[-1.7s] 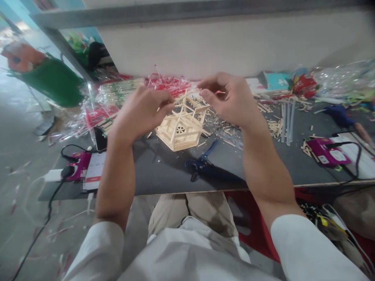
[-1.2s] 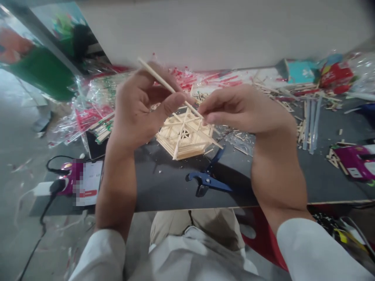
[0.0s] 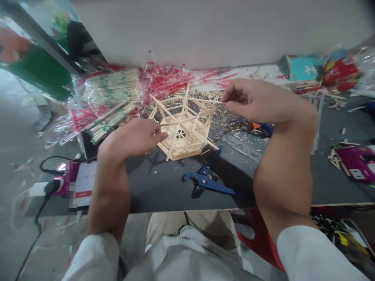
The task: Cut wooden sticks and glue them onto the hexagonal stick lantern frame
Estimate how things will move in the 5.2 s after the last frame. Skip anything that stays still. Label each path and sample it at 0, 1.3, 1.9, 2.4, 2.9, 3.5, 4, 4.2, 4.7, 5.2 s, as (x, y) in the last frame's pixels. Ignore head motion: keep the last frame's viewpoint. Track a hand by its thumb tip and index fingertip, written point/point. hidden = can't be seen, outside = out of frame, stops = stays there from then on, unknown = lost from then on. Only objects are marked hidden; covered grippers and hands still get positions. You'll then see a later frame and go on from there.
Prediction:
hexagonal stick lantern frame: (183, 127) (193, 122) (194, 122) (196, 120) (213, 104) (185, 98) (182, 109) (186, 108) stops
long wooden stick: (210, 101) (228, 55) (227, 47) (226, 59) (272, 37) (258, 37) (186, 105) (189, 101) (194, 98) (195, 98)
left hand: (166, 136)/(154, 143) (167, 108)/(174, 106) (169, 108)/(175, 106) (172, 109)/(178, 99) (175, 142)/(177, 136) (166, 97)/(163, 93) (166, 96)/(163, 87) (169, 96)/(168, 88) (170, 102)/(171, 85) (174, 108)/(170, 86)
right hand: (220, 110)/(222, 105) (206, 83)/(219, 89) (210, 94)/(213, 89) (216, 78)/(214, 88) (251, 57)/(239, 64) (256, 47)/(242, 67) (204, 98)/(202, 104) (202, 98)/(198, 103) (203, 95)/(204, 94) (200, 98)/(202, 95)

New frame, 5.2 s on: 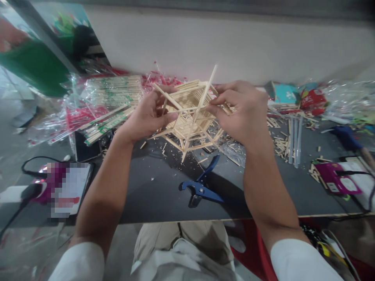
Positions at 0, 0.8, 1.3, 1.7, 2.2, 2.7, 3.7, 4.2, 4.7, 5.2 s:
left hand: (179, 116)/(176, 96) (175, 110)/(178, 95) (180, 109)/(179, 95) (180, 107)/(178, 92) (178, 108)/(180, 93) (175, 105)/(178, 90) (174, 117)/(181, 90) (175, 118)/(179, 93) stops
right hand: (203, 109)/(205, 107) (205, 108)/(206, 109) (205, 108)/(205, 107) (205, 107)/(207, 110) (204, 107)/(207, 108) (198, 112)/(207, 115) (202, 114)/(204, 111) (210, 110)/(219, 113) (214, 116)/(222, 116) (215, 116)/(221, 117)

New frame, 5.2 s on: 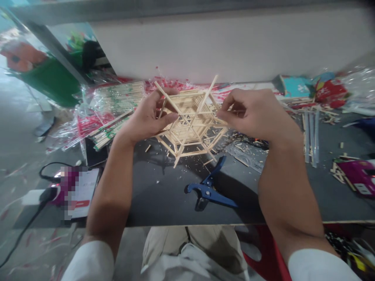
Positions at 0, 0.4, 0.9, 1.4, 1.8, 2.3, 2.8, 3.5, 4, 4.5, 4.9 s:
long wooden stick: (205, 113) (206, 113) (204, 113) (198, 113) stops
left hand: (176, 119)/(180, 96) (177, 121)/(177, 99) (179, 120)/(174, 100) (179, 119)/(173, 99) (178, 121)/(173, 99) (182, 124)/(174, 100) (182, 121)/(174, 100) stops
right hand: (218, 116)/(225, 116) (216, 116)/(225, 116) (213, 113)/(212, 113) (199, 114)/(194, 112) (197, 113)/(193, 108) (197, 113)/(193, 110) (199, 112)/(194, 114) (197, 114)/(191, 110) (199, 114)/(196, 114) stops

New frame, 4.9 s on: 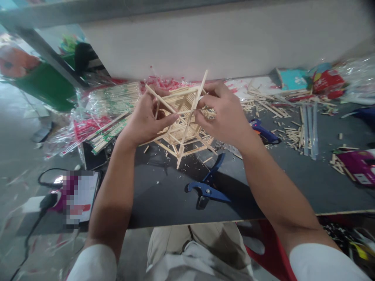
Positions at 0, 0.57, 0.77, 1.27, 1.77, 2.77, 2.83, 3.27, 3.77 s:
long wooden stick: (193, 111) (193, 111) (197, 111) (303, 62) (219, 101) (214, 104) (214, 104) (211, 104) (192, 110)
right hand: (195, 112)/(193, 113) (193, 112)/(192, 113) (197, 114)/(198, 112) (296, 60)/(296, 62) (231, 102)/(240, 99) (222, 106)/(231, 103) (220, 106)/(230, 103) (213, 104)/(216, 104) (194, 111)/(194, 110)

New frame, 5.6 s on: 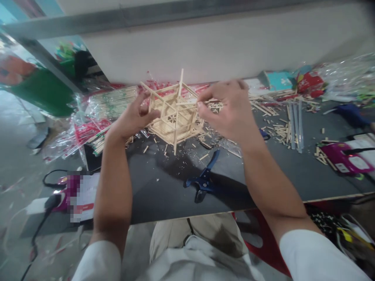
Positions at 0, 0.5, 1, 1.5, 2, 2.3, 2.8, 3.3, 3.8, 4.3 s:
long wooden stick: (193, 104) (197, 144) (190, 148) (191, 147) (190, 146) (190, 144) (190, 144) (208, 138) (211, 134) (202, 129)
blue cutting pliers: (204, 181) (204, 181) (204, 181) (204, 181) (204, 181) (204, 181) (204, 181) (212, 185) (214, 166) (198, 165)
left hand: (160, 115)/(156, 98) (185, 149)/(186, 151) (180, 158)/(183, 156) (180, 159)/(184, 155) (181, 159)/(183, 156) (181, 159)/(184, 155) (181, 158)/(184, 156) (173, 162)/(180, 161) (173, 164)/(182, 162) (175, 159)/(179, 161)
right hand: (195, 107)/(195, 108) (194, 147)/(194, 151) (189, 154)/(189, 156) (189, 156)/(189, 157) (189, 156)/(187, 156) (188, 157)/(188, 156) (189, 157)/(187, 155) (222, 198)/(205, 169) (220, 176)/(212, 170) (199, 177)/(194, 172)

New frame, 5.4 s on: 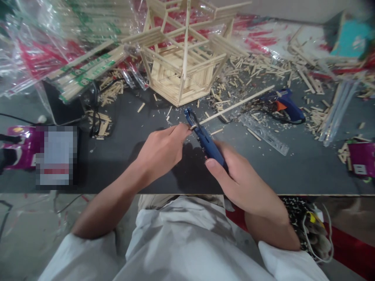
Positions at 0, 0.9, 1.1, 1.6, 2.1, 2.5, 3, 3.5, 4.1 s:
hexagonal stick lantern frame: (183, 59) (183, 59) (183, 59) (183, 59) (183, 59) (183, 59) (180, 60) (179, 68) (194, 65)
long wooden stick: (231, 108) (224, 105) (212, 129) (202, 144) (208, 119) stops
blue cutting pliers: (206, 142) (201, 136) (211, 157) (204, 173) (214, 150) (216, 148) (227, 147) stops
blue glue gun with orange trigger: (286, 106) (286, 106) (286, 106) (286, 106) (286, 106) (286, 106) (286, 106) (283, 99) outside
left hand: (180, 133)/(184, 139) (180, 134)/(183, 138) (182, 157)/(185, 159) (183, 176)/(185, 179) (158, 144)/(165, 152) outside/(153, 31) outside (145, 30)/(125, 32) (163, 40)/(144, 34)
right hand: (204, 158)/(198, 144) (201, 149)/(205, 163) (209, 163)/(221, 184) (208, 180)/(218, 194) (215, 159)/(226, 146) (214, 154)/(219, 136) (260, 33)/(262, 28) (269, 81)/(289, 92) (339, 24)/outside

